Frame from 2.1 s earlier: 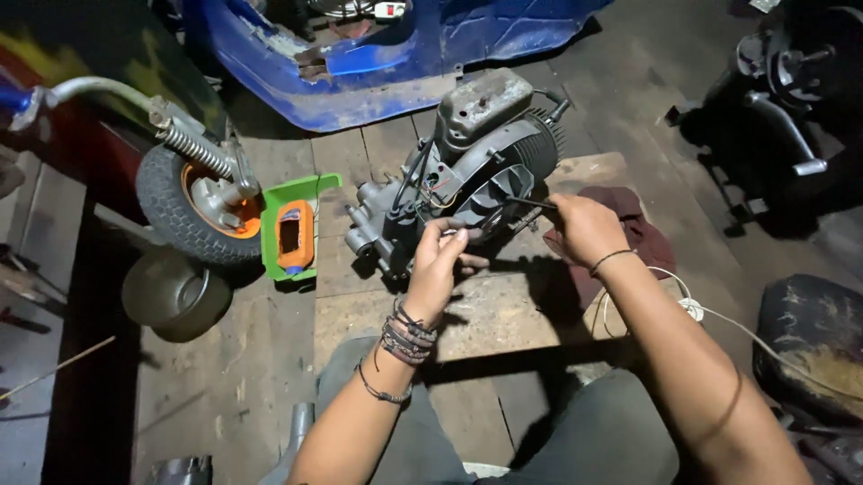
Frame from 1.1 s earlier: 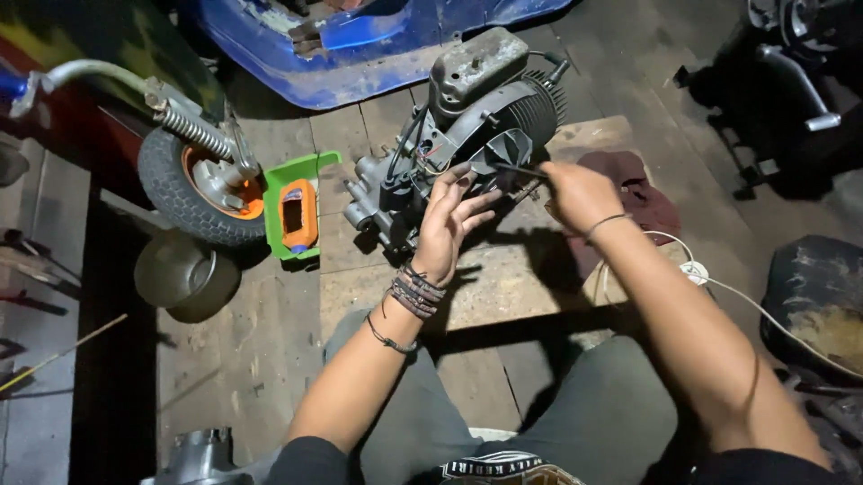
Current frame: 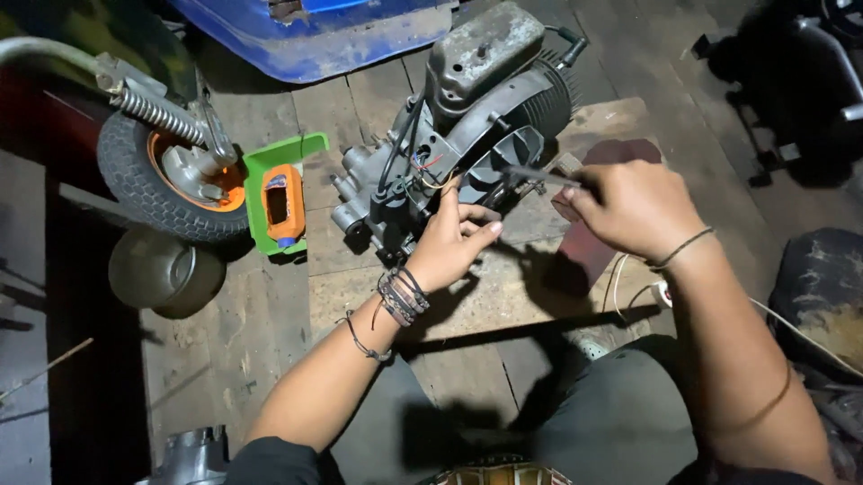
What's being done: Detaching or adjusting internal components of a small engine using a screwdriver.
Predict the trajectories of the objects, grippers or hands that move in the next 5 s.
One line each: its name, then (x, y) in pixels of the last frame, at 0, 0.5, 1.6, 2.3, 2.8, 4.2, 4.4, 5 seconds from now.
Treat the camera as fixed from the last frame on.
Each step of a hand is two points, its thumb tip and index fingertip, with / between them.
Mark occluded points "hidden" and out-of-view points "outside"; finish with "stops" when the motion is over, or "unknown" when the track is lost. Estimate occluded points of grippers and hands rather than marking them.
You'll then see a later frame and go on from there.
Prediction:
black screwdriver-like tool: (545, 178) (531, 157) (514, 161) (516, 158) (504, 168) (508, 159) (497, 157) (501, 160)
right hand: (577, 198)/(580, 189) (560, 186)/(570, 171) (530, 187)/(529, 171) (528, 192)/(535, 175) (547, 198)/(543, 182) (538, 187)/(534, 183) (525, 186)/(523, 182) (527, 187)/(524, 181)

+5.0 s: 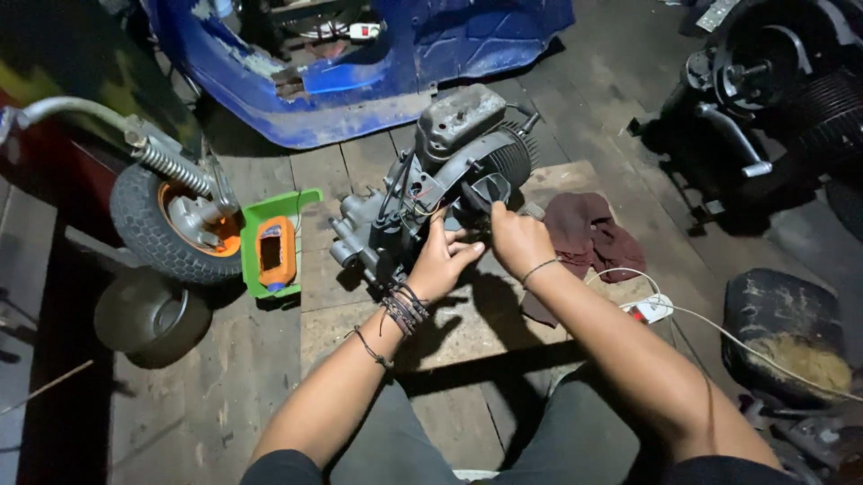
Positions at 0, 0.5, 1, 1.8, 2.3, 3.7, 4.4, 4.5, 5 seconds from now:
black screwdriver-like tool: (481, 202) (504, 210) (502, 185) (497, 184) (507, 182) (493, 184) (494, 193) (483, 187) (485, 188)
right hand: (504, 224)/(502, 219) (527, 233)/(530, 227) (502, 207)/(507, 211) (498, 209)/(502, 209) (514, 200)/(520, 201) (496, 204)/(507, 215) (511, 217)/(517, 215) (497, 221)/(505, 219) (490, 216)/(500, 226)

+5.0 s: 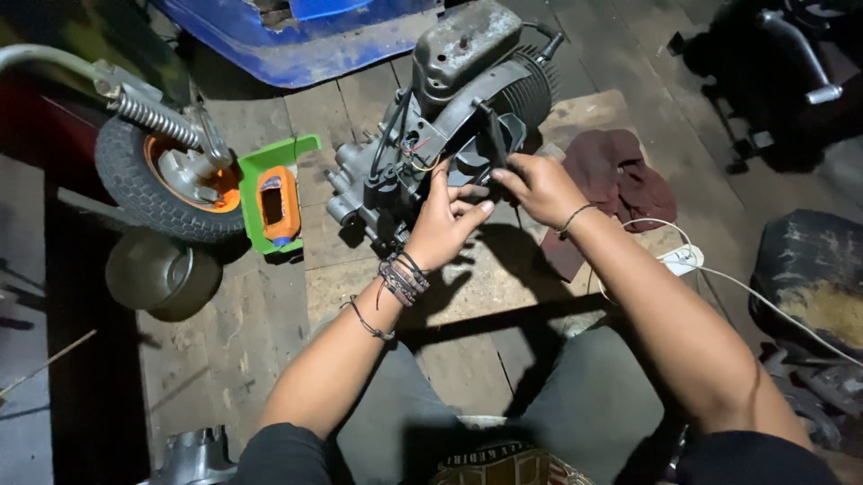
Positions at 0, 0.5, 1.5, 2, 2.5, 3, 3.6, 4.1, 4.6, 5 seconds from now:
black screwdriver-like tool: (495, 137) (500, 141) (499, 142) (507, 141) (507, 145) (506, 140) (504, 141) (533, 173) (522, 189) (550, 165)
left hand: (484, 208)/(445, 160) (482, 210)/(444, 166) (465, 199)/(444, 159) (468, 201)/(441, 157) (467, 203)/(440, 161) (468, 202)/(437, 156) (477, 206)/(437, 157) (475, 206)/(437, 156) (487, 222)/(464, 155) (492, 228)/(494, 186)
right hand: (501, 171)/(512, 182) (511, 171)/(525, 172) (508, 174)/(520, 181) (507, 164)/(511, 177) (508, 165)/(511, 172) (506, 162)/(511, 165) (504, 167)/(518, 181) (534, 198)/(547, 193) (547, 206)/(557, 205) (568, 180)/(584, 171)

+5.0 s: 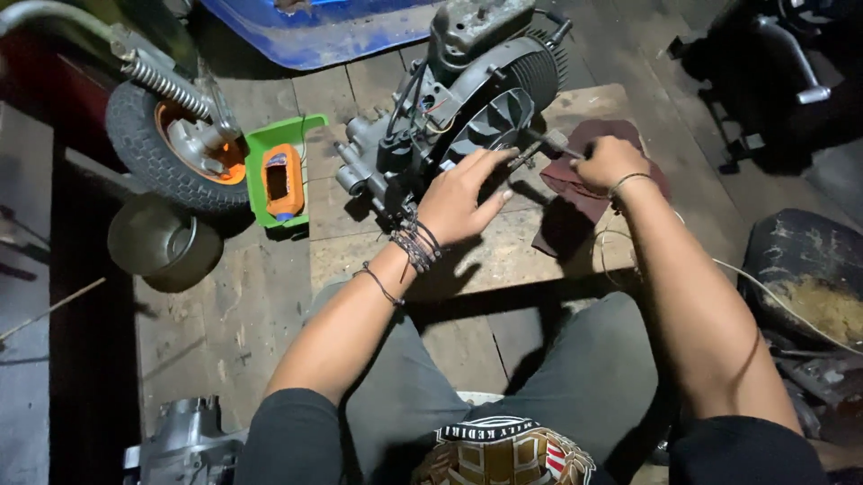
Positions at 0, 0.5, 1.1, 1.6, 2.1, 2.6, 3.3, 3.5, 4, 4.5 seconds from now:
small grey scooter engine: (453, 100) (458, 108) (460, 106) (463, 107) (465, 105) (465, 100) (470, 111) stops
black screwdriver-like tool: (560, 148) (565, 86) (551, 77) (562, 81) (600, 74) hidden hidden hidden hidden hidden
left hand: (507, 196)/(511, 154) (466, 143)/(463, 118) (442, 126)/(430, 99) (413, 118)/(402, 96) (422, 108)/(388, 83) (395, 111)/(409, 115) (396, 100)/(408, 126) (396, 97)/(407, 119) (393, 87)/(399, 111) (377, 77)/(382, 105)
right hand: (576, 162)/(592, 155) (571, 110)/(573, 95) (559, 108)/(563, 99) (567, 99)/(570, 94) (596, 89)/(600, 80) (559, 57)/(561, 51) (597, 142)/(595, 140) (604, 159)/(601, 157) (582, 101)/(577, 109) (558, 53)/(551, 70)

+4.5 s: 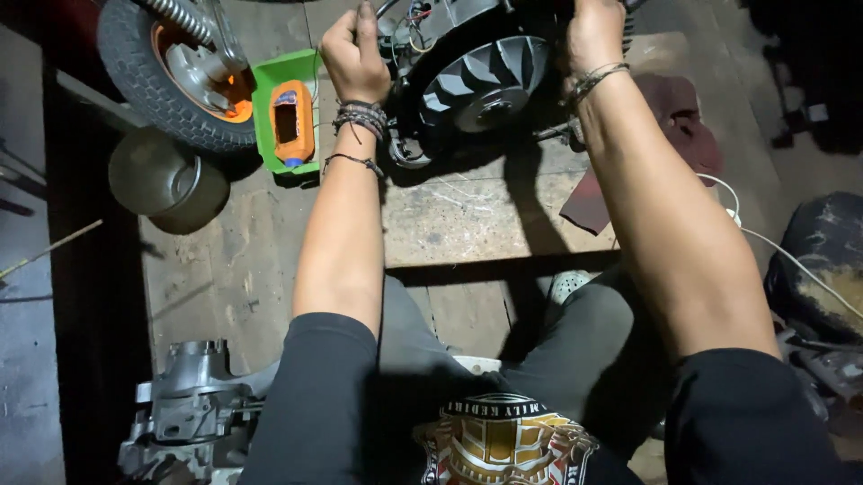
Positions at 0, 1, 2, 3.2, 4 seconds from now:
small grey scooter engine: (475, 57) (483, 57) (486, 54) (496, 57) (504, 52)
black screwdriver-like tool: hidden (593, 52) (564, 51) (550, 63) (567, 65)
left hand: (363, 10)/(373, 46) (438, 71)/(412, 22) (459, 53)/(437, 39) (460, 55)/(441, 45) (482, 61)/(453, 37)
right hand: outside/(576, 13) (606, 80)/(631, 43) (559, 54)/(573, 44) (565, 54)/(600, 47) (559, 63)/(591, 67)

